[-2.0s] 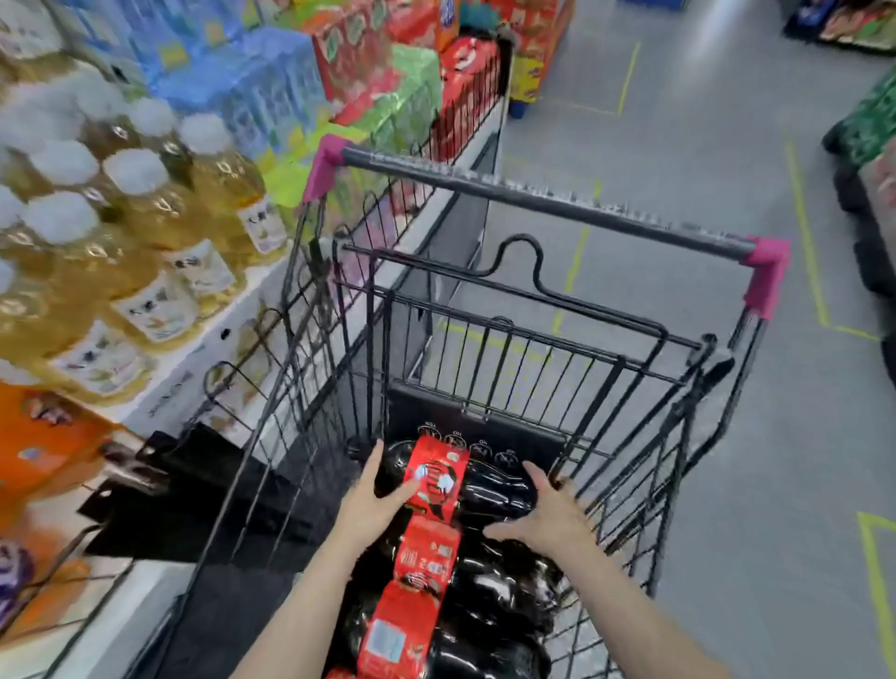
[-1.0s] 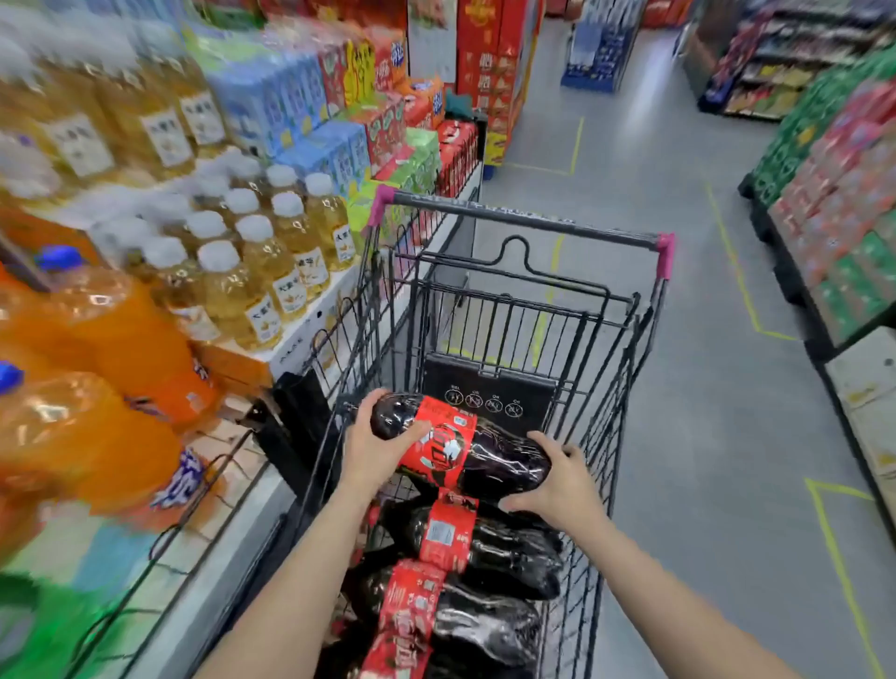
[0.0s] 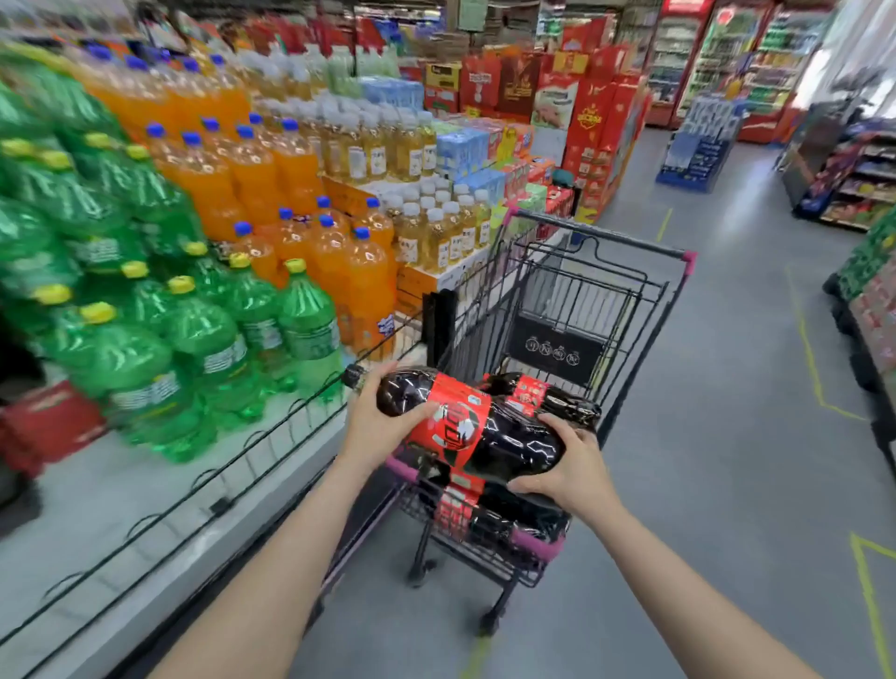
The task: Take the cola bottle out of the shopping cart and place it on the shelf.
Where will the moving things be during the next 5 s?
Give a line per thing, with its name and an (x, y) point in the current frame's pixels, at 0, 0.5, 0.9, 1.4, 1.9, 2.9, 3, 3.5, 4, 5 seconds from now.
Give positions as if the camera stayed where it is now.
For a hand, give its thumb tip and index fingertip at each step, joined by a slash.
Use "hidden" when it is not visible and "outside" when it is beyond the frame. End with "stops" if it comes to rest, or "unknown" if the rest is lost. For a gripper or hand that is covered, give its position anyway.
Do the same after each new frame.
black-capped cola bottle: (465, 424) (246, 505) outside outside outside (10, 417) (5, 412) outside (21, 410) (21, 410)
left hand: (442, 405)/(408, 365) (144, 469)/(30, 403) outside outside outside outside outside outside outside (279, 350)/(286, 341)
right hand: (507, 485)/(536, 413) (287, 597)/(344, 488) (6, 651)/(115, 514) outside/(83, 417) outside/(8, 360) outside outside outside/(16, 356) outside/(34, 337) (323, 380)/(336, 357)

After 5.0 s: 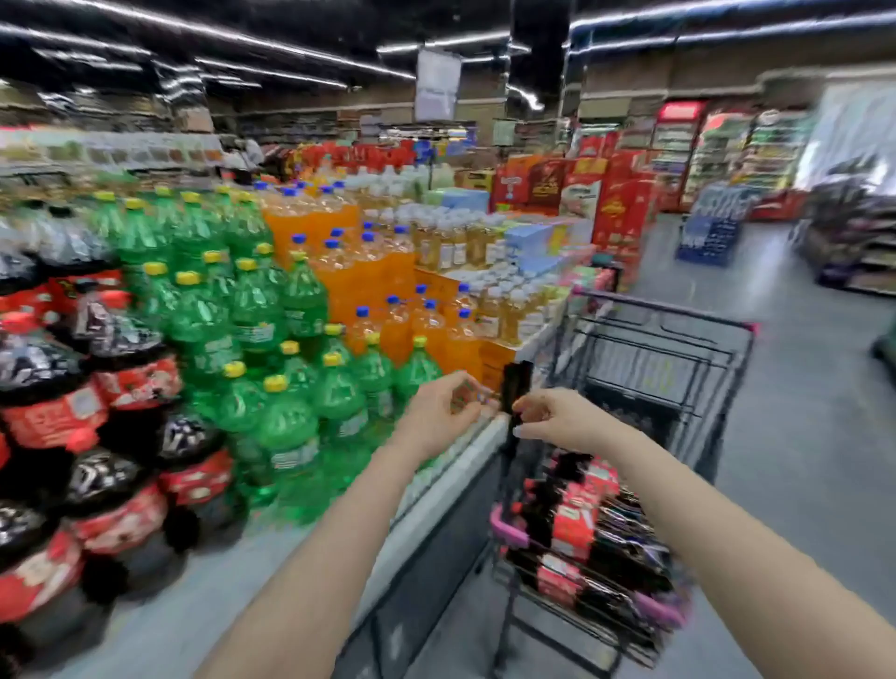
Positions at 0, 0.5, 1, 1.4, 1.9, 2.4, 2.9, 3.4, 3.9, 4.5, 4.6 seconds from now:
red-capped cola bottle: (591, 535) (591, 535) (596, 518) (585, 545) (587, 536) (606, 485) (540, 501) (339, 578) (67, 665) (12, 667) (3, 677)
left hand: (474, 405)/(477, 398) (592, 456)/(594, 444) (582, 486)/(579, 472) (568, 541)/(564, 491) (574, 524)/(564, 483) (586, 484)/(562, 435) (529, 519)/(494, 454) (304, 632)/(270, 533) outside outside outside
right hand: (513, 430)/(511, 412) (653, 495)/(647, 469) (632, 516)/(642, 485) (620, 548)/(634, 511) (630, 551)/(636, 510) (650, 518)/(655, 469) (596, 542)/(585, 474) (411, 623)/(400, 533) outside/(172, 587) outside/(111, 607) outside/(101, 628)

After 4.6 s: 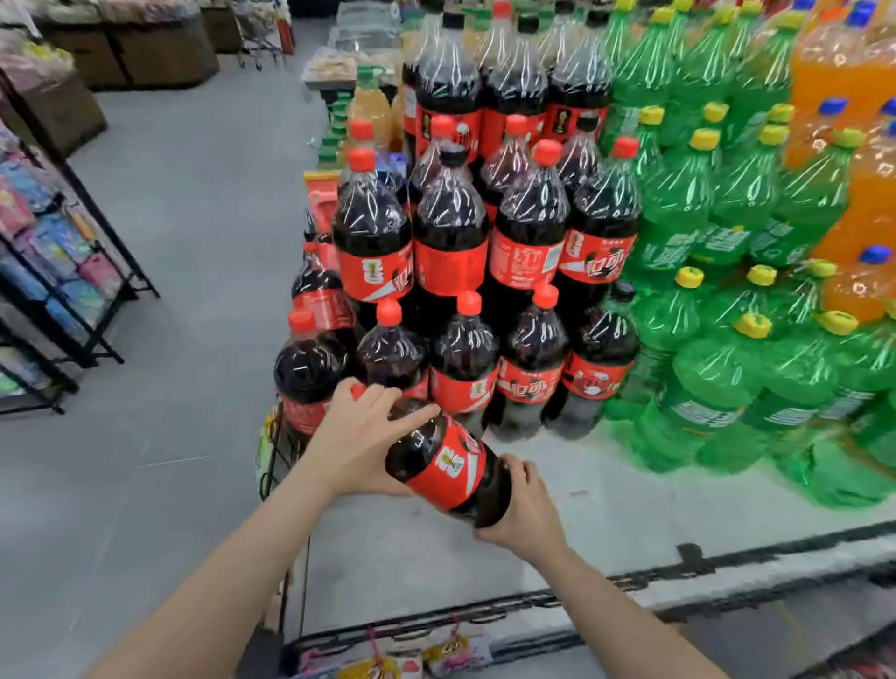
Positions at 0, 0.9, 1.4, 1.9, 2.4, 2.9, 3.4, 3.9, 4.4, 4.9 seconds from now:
red-capped cola bottle: (445, 462) (427, 438) (361, 452) (336, 457) (320, 456) stops
left hand: (426, 485)/(428, 407) (371, 399)/(360, 366) (333, 393)/(323, 370) (313, 423)/(302, 389) (296, 436)/(289, 390) (290, 350)/(291, 314) (612, 452)/(627, 418) outside outside outside
right hand: (473, 535)/(496, 463) (412, 473)/(430, 393) (317, 468)/(371, 398) (319, 506)/(352, 418) (298, 503)/(338, 429) (341, 492)/(373, 415) (630, 547)/(646, 493) outside outside outside

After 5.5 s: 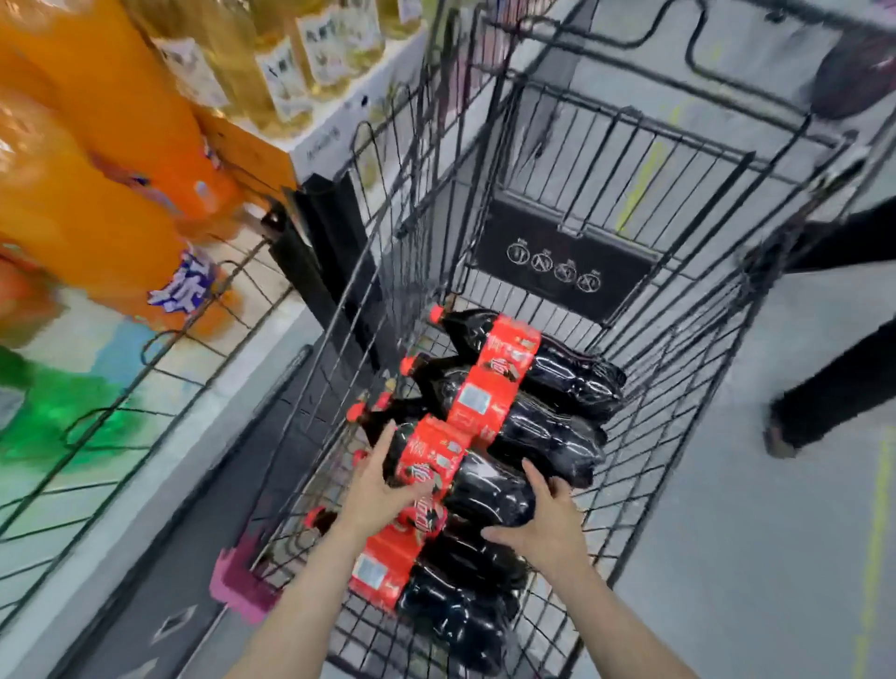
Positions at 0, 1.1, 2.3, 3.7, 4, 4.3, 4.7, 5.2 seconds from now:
red-capped cola bottle: (451, 468) (418, 497) hidden hidden hidden hidden hidden hidden
left hand: (442, 481)/(396, 419) (405, 527)/(319, 422) unknown
right hand: (480, 527)/(526, 452) (493, 600)/(531, 480) outside unknown

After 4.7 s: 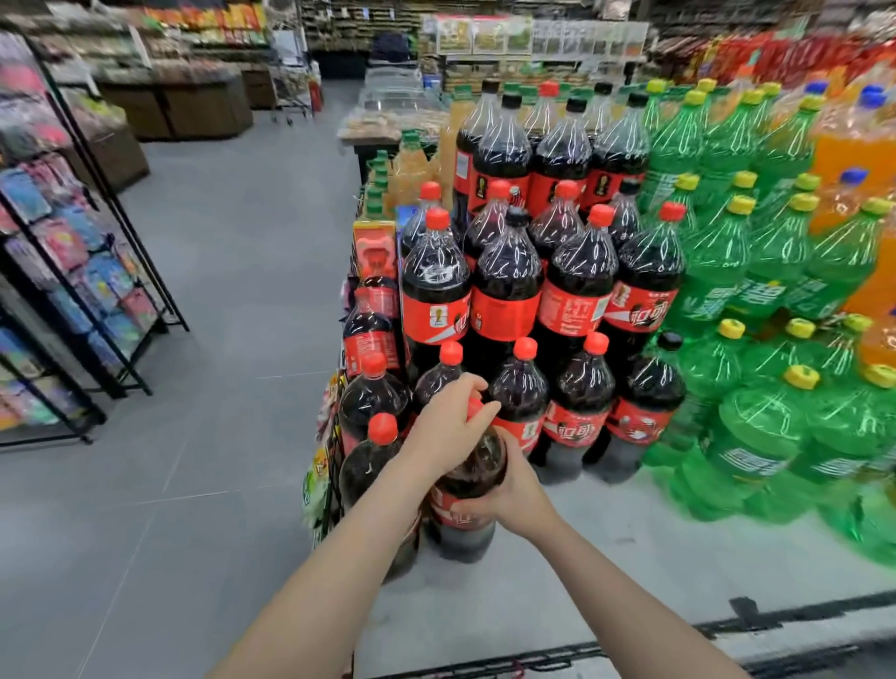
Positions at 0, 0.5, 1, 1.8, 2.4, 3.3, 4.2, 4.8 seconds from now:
red-capped cola bottle: (375, 479) (388, 499) (386, 496) (377, 469) stops
left hand: (498, 402)/(489, 388) (422, 489)/(391, 424) (413, 480)/(380, 420) (608, 427)/(610, 389) outside outside outside outside
right hand: (453, 508)/(481, 430) (444, 498)/(475, 423) (429, 492)/(479, 424) (642, 526)/(646, 478) outside outside outside outside

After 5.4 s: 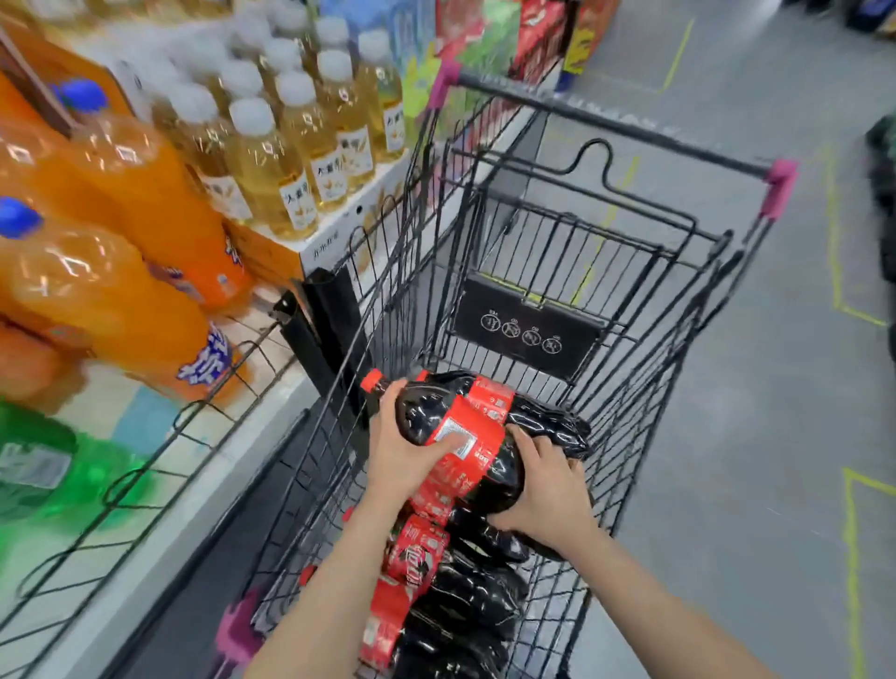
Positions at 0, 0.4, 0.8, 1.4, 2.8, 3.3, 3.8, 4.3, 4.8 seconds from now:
red-capped cola bottle: (462, 445) (460, 463) (417, 645) outside hidden hidden hidden outside outside
left hand: (466, 437)/(411, 377) (476, 481)/(388, 384) outside/(286, 675) unknown
right hand: (483, 513)/(512, 417) (487, 575)/(520, 437) outside/(488, 600) outside unknown

